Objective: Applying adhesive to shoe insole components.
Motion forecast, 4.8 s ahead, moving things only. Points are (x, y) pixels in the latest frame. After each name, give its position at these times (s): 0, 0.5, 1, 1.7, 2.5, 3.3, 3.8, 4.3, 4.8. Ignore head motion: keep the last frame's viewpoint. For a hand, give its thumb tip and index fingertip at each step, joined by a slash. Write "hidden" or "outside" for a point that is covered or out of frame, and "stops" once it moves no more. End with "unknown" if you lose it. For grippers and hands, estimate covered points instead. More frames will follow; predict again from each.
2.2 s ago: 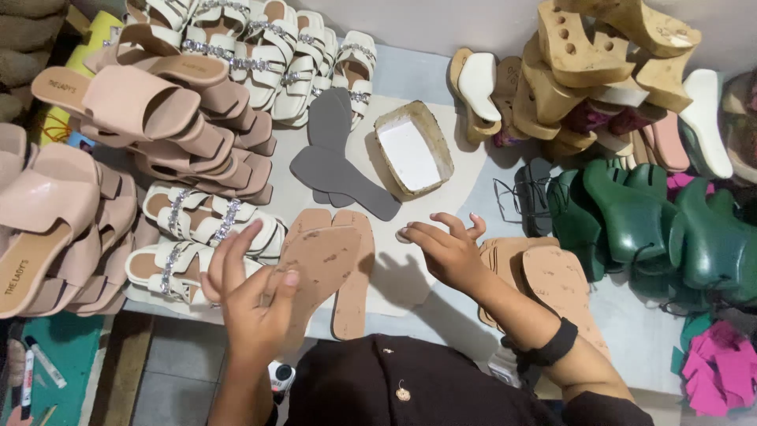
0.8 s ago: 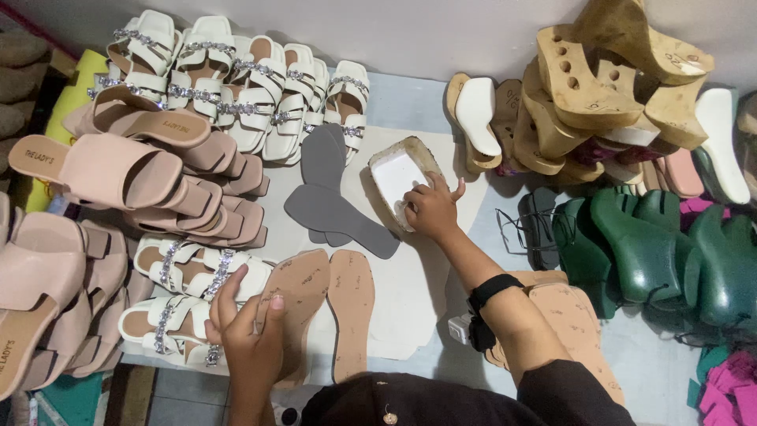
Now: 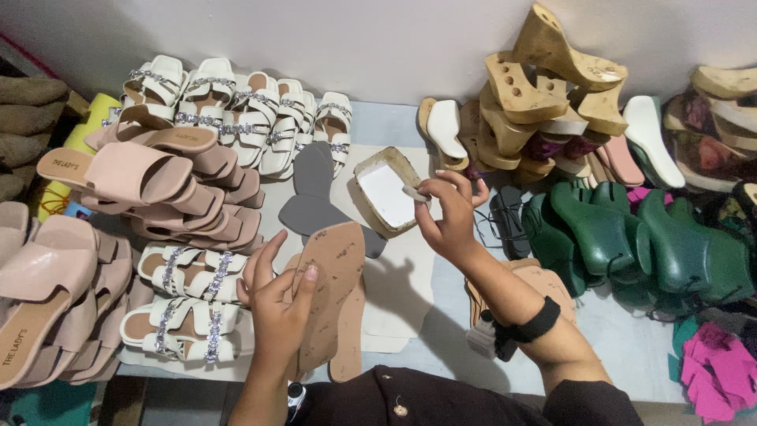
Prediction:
tan insole with grey backing: (325, 290) (337, 316) (324, 346) (314, 374) (309, 333) (277, 282) (286, 273) (283, 255) (299, 238)
small glue applicator sponge: (414, 194) (377, 247) (362, 270) (350, 299) (346, 324) (363, 350) (402, 257) (404, 220) (409, 208)
left hand: (315, 275)/(313, 282) (330, 301)/(325, 307) (310, 339)/(305, 340) (291, 362)/(301, 360) (283, 320)/(299, 323) (221, 278)/(255, 263) (245, 265)/(268, 261) (249, 250)/(261, 239) (268, 232)/(284, 229)
right hand: (417, 200)/(420, 192) (392, 259)/(372, 260) (379, 283)/(356, 284) (370, 307)/(348, 309) (363, 333)/(342, 337) (379, 354)/(359, 350) (414, 263)/(397, 264) (417, 219)/(409, 213) (411, 210)/(405, 205)

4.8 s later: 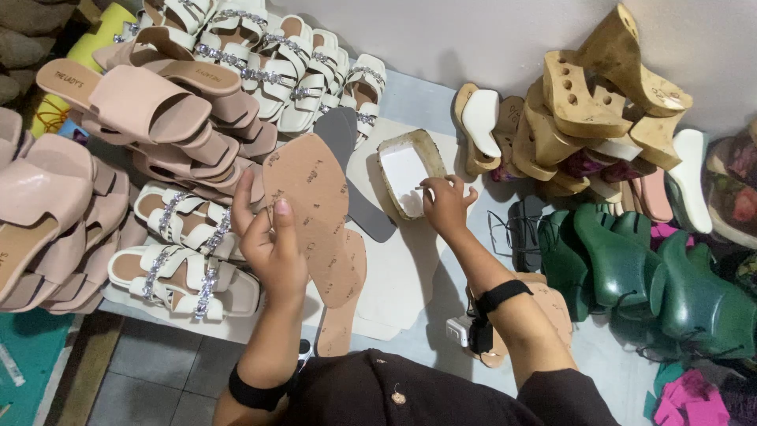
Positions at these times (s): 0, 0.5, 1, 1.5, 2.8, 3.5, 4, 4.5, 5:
tan insole with grey backing: (315, 215) (360, 222) (351, 245) (310, 223) (401, 250) (363, 281) (360, 291) (354, 303) (325, 291)
small glue applicator sponge: (426, 195) (419, 233) (385, 266) (384, 277) (420, 234) (445, 239) (390, 269) (395, 270) (412, 258)
left hand: (283, 204)/(299, 202) (343, 221)/(344, 227) (316, 229)/(337, 220) (252, 198)/(281, 178) (324, 275)/(279, 235) (383, 280)/(369, 271) (373, 297)/(363, 294) (367, 302)/(349, 309) (340, 276)/(331, 266)
right hand: (427, 198)/(422, 191) (425, 243)/(414, 245) (393, 275)/(376, 276) (390, 288)/(379, 293) (412, 262)/(421, 249) (445, 252)/(436, 243) (402, 279)/(384, 276) (412, 275)/(392, 276) (424, 262)/(410, 262)

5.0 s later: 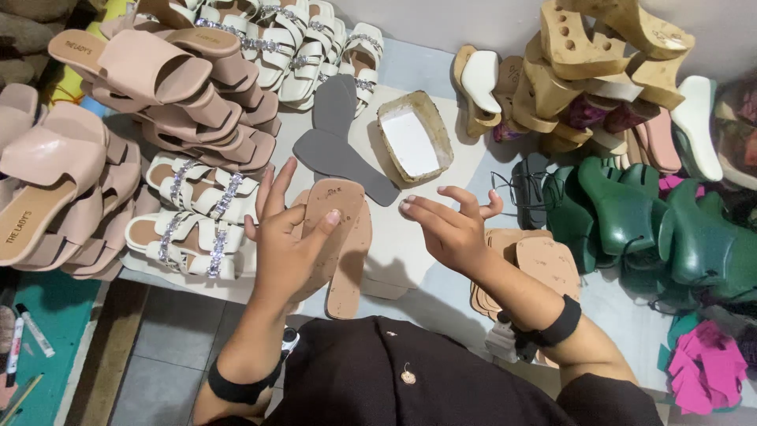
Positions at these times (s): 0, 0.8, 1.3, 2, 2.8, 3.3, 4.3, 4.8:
tan insole with grey backing: (325, 234) (312, 219) (337, 214) (376, 221) (352, 219) (328, 194) (306, 221) (382, 246)
small glue applicator sponge: (407, 205) (423, 162) (444, 135) (397, 177) (380, 198) (376, 220) (377, 209) (393, 211)
left hand: (338, 218)/(330, 213) (320, 201)/(310, 216) (341, 192)/(333, 195) (379, 207)/(368, 216) (350, 181)/(342, 207) (309, 163)/(327, 169) (264, 203)/(229, 175) (366, 255)/(357, 235)
right hand: (419, 208)/(405, 207) (422, 166)/(424, 152) (443, 145)/(443, 135) (408, 189)/(387, 184) (400, 212)/(377, 205) (393, 230)/(374, 224) (377, 237)/(378, 228) (398, 236)/(397, 227)

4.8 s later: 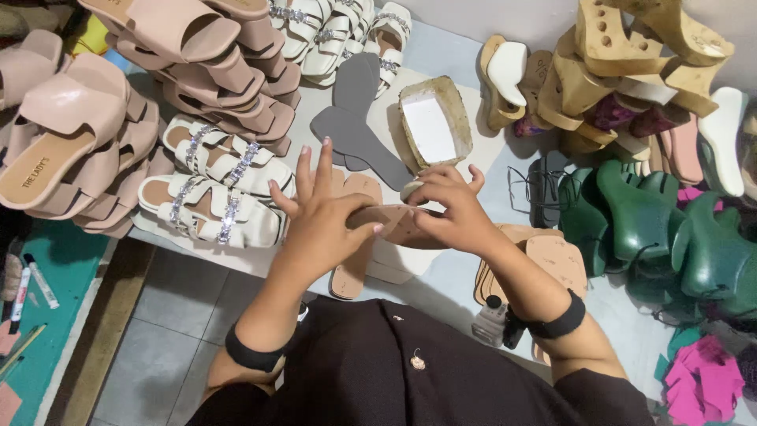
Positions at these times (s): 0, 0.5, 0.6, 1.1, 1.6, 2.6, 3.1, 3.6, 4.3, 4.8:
tan insole with grey backing: (396, 225) (381, 220) (372, 214) (362, 211) (386, 188) (430, 203) (408, 201) (386, 197) (392, 206) (375, 212)
small glue applicator sponge: (410, 191) (453, 144) (451, 138) (430, 155) (443, 169) (388, 227) (431, 179) (439, 183) (449, 157) (461, 153)
left hand: (380, 232)/(372, 211) (365, 227)/(353, 225) (356, 226)/(344, 221) (348, 222)/(331, 231) (368, 203)/(355, 205) (384, 223)/(381, 221) (381, 233)/(369, 231) (364, 218)/(353, 217) (370, 231)/(366, 222) (346, 227)/(346, 220)
right hand: (413, 217)/(412, 208) (450, 155)/(442, 150) (454, 149)/(447, 125) (440, 158)/(436, 154) (440, 180)/(447, 170) (397, 221)/(394, 217) (438, 179)/(438, 175) (431, 183)/(440, 172) (443, 166)/(450, 156) (449, 159)/(459, 150)

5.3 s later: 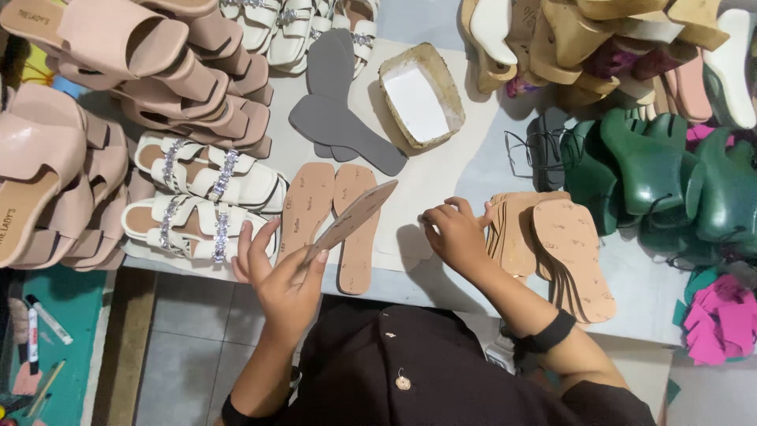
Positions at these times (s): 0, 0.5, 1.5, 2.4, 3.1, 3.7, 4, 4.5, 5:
tan insole with grey backing: (345, 222) (348, 248) (315, 238) (308, 217) stops
tan insole with grey backing: (345, 133) (345, 133) (345, 133) (330, 121) (328, 139) (324, 245) (330, 284) (250, 256) (263, 270)
small glue applicator sponge: (426, 220) (415, 259) (415, 259) (415, 259) (415, 259) (415, 259) (415, 259) (415, 259) (429, 218)
left hand: (325, 255)/(316, 250) (338, 271)/(330, 270) (319, 283)/(288, 269) (319, 261)/(284, 252) (280, 267)/(253, 259) (373, 287)/(326, 231) (392, 285)/(356, 225) (253, 271)/(253, 256) (267, 283)/(265, 273)
right hand: (428, 227)/(425, 220) (400, 258)/(406, 214) (365, 228)/(315, 194) (366, 151)/(364, 128) (364, 162)/(369, 152) (401, 239)/(385, 216) (397, 278)/(391, 245) (423, 266)/(418, 237) (429, 222)/(427, 217)

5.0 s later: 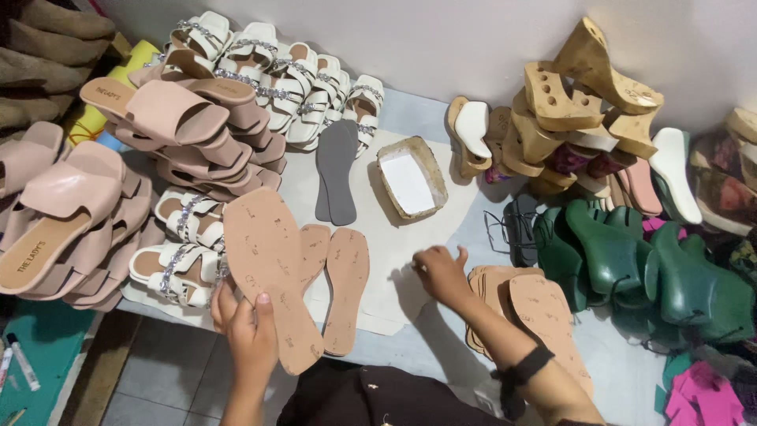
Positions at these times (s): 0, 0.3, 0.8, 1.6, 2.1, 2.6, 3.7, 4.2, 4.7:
tan insole with grey backing: (272, 278) (315, 266) (344, 253) (345, 257) (359, 287) (330, 319) (357, 291) (365, 276) (354, 273)
small glue applicator sponge: (418, 265) (426, 190) (423, 190) (435, 175) (412, 246) (365, 269) (380, 240) (405, 235) (417, 252)
left hand: (269, 302)/(268, 294) (306, 281)/(301, 273) (331, 268)/(328, 263) (331, 268)/(329, 260) (344, 294)/(337, 302) (313, 331)/(309, 333) (315, 326)/(314, 312) (313, 315)/(309, 313) (311, 304)/(306, 305)
right hand: (418, 270)/(416, 266) (427, 197)/(425, 190) (422, 192)/(423, 187) (432, 181)/(437, 172) (425, 250)/(415, 259) (379, 271)/(366, 276) (388, 245)/(382, 250) (425, 239)/(407, 244) (418, 259)/(410, 260)

